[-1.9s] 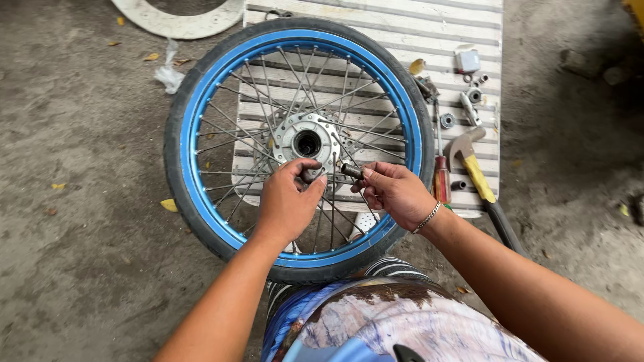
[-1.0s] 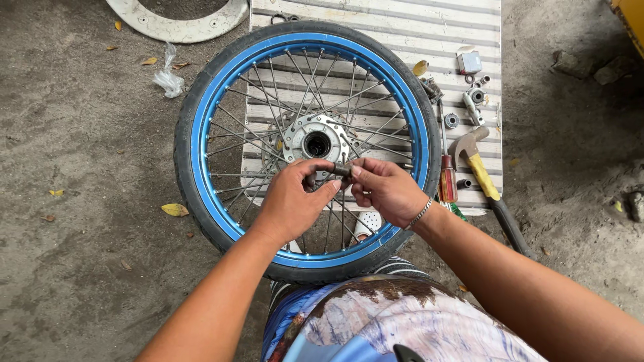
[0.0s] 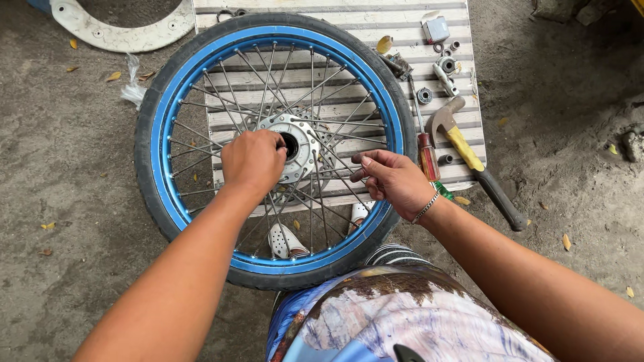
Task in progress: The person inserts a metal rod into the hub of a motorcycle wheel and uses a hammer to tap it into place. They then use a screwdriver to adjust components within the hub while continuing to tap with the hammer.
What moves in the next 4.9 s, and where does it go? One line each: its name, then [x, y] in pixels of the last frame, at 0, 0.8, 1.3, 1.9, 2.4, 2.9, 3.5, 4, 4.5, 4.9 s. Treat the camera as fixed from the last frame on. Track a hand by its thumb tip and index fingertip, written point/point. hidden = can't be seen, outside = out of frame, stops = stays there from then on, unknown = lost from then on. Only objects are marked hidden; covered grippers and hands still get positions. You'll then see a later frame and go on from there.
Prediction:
left hand: [284, 151]/[281, 146] [268, 169]/[278, 163] [266, 179]/[285, 148] [267, 181]/[284, 144] [270, 183]/[284, 146] [268, 176]/[282, 144] [270, 178]/[286, 145] [269, 174]/[287, 143] [270, 171]/[287, 142] [275, 169]/[287, 141]

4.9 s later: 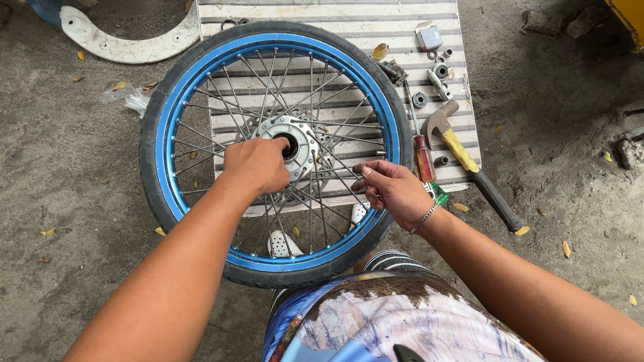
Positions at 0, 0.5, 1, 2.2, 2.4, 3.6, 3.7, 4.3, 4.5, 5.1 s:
long metal axle rod: hidden hidden hidden [354, 102] [303, 136] [503, 98] [498, 101] [506, 102] [511, 96] [499, 83]
round metal wheel bearing: [419, 100] [419, 100] [419, 100] [419, 100] [419, 100] [419, 100] [419, 100] [419, 100] [420, 94] [426, 68]
left hand: [275, 172]/[287, 146] [285, 178]/[279, 146] [301, 218]/[286, 191] [278, 218]/[268, 199] [287, 202]/[276, 190] [437, 173]/[430, 159] [442, 162]/[434, 157] [426, 96]/[429, 87] [426, 91]/[426, 85] [415, 58]/[423, 70]
right hand: [364, 169]/[355, 170] [423, 87]/[420, 89] [384, 85]/[393, 73] [394, 151]/[392, 150] [354, 180]/[349, 181] [567, 126]/[565, 135] [555, 134]/[555, 141] [560, 127]/[552, 128] [569, 123]/[560, 123] [577, 103]/[569, 100]

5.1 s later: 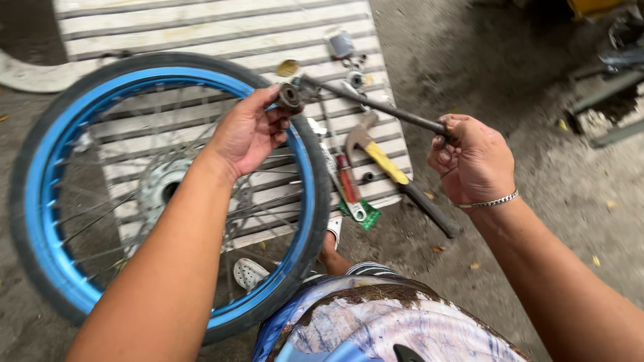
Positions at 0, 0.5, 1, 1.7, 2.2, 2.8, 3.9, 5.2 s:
long metal axle rod: [375, 105] [255, 152] [191, 210] [83, 201] [82, 195] [91, 191] [94, 192] [139, 188]
round metal wheel bearing: [290, 97] [173, 160] [166, 221] [164, 185] [168, 180] [172, 178] [174, 177] [188, 174]
left hand: [272, 87]/[288, 98] [141, 160]/[161, 163] [159, 254]/[157, 208] [162, 204]/[152, 184] [163, 201]/[156, 178] [162, 199]/[157, 181] [166, 199]/[158, 180] [122, 223]/[106, 198]
right hand: [451, 124]/[444, 121] [330, 138]/[322, 143] [233, 175]/[230, 174] [55, 187]/[66, 167] [22, 188]/[55, 165] [37, 183]/[72, 161] [47, 185]/[83, 167] [135, 186]/[139, 170]

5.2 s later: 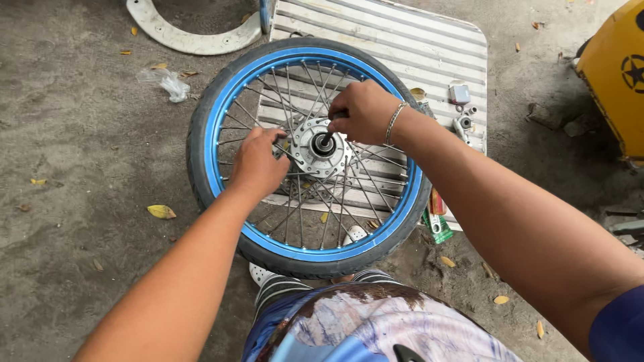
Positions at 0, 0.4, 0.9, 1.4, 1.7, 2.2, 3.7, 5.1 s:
long metal axle rod: [329, 134] [328, 134] [327, 134] [331, 136] [333, 138] [336, 141] [334, 139] [347, 138]
claw hammer with yellow and black handle: hidden hidden hidden hidden hidden [479, 217] [399, 184] [542, 213]
red-handled screwdriver: [435, 193] [435, 193] [435, 193] [435, 193] [435, 193] [435, 193] [435, 193] [457, 174]
left hand: [285, 159]/[283, 135] [285, 165]/[282, 144] [288, 165]/[287, 144] [295, 165]/[294, 145] [320, 158]/[315, 139] [336, 160]/[327, 147] [327, 160]/[319, 146] [475, 196]/[468, 191]
right hand: [332, 130]/[334, 121] [330, 134]/[335, 123] [326, 134]/[337, 127] [322, 141]/[334, 124] [397, 137]/[399, 140] [483, 206]/[490, 202] [391, 167]/[393, 188] [526, 207]/[528, 208]

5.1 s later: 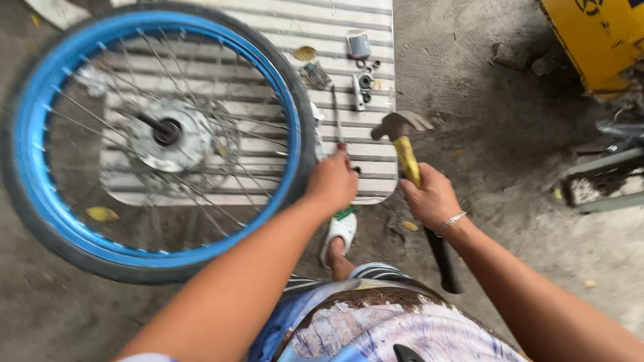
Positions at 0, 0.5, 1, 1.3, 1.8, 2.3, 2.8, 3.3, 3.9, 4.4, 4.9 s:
claw hammer with yellow and black handle: [417, 186] [429, 185] [415, 171] [351, 166] [267, 188] [250, 177] [239, 161] [222, 157] [221, 160] [228, 151] [217, 147]
red-handled screwdriver: [341, 146] [340, 141] [315, 142] [220, 193] [147, 206] [152, 206] [149, 203] [145, 204] [146, 206] [149, 202] [151, 197]
left hand: [351, 171]/[348, 165] [342, 161]/[327, 145] [324, 167]/[304, 147] [234, 203]/[215, 199] [162, 210]/[147, 209] [158, 209]/[156, 206] [154, 210]/[156, 209] [153, 208]/[152, 204] [152, 212]/[152, 207] [156, 206]/[149, 199] [160, 202]/[152, 196]
right hand: [400, 180]/[406, 181] [413, 183]/[421, 184] [399, 168]/[403, 170] [336, 164]/[343, 169] [248, 180]/[263, 188] [236, 169]/[250, 178] [225, 153]/[241, 160] [208, 149]/[224, 154] [207, 151]/[222, 156] [211, 144]/[229, 149] [201, 137]/[220, 144]

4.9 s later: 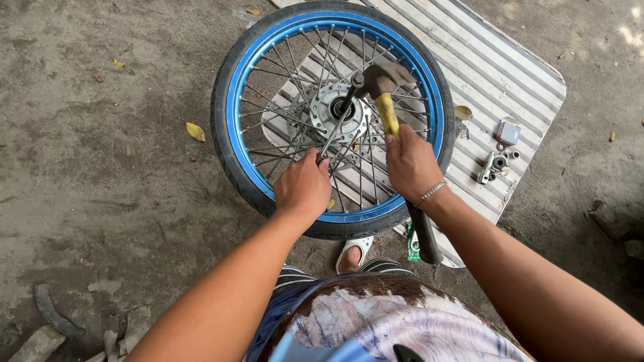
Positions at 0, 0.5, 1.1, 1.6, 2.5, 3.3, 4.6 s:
claw hammer with yellow and black handle: [396, 146] [401, 142] [403, 171] [390, 174] [392, 137] [401, 168] [325, 149]
red-handled screwdriver: [322, 154] [325, 155] [288, 153] [294, 138] [295, 144] [286, 139] [277, 92]
left hand: [325, 161]/[315, 154] [329, 163]/[318, 156] [290, 155]/[283, 154] [295, 141]/[290, 146] [297, 151]/[293, 151] [285, 143]/[281, 142] [271, 93]/[277, 95]
right hand: [390, 133]/[395, 145] [392, 132]/[396, 138] [398, 158]/[402, 170] [384, 161]/[387, 172] [381, 127]/[388, 139] [396, 152]/[398, 165] [324, 133]/[328, 147]

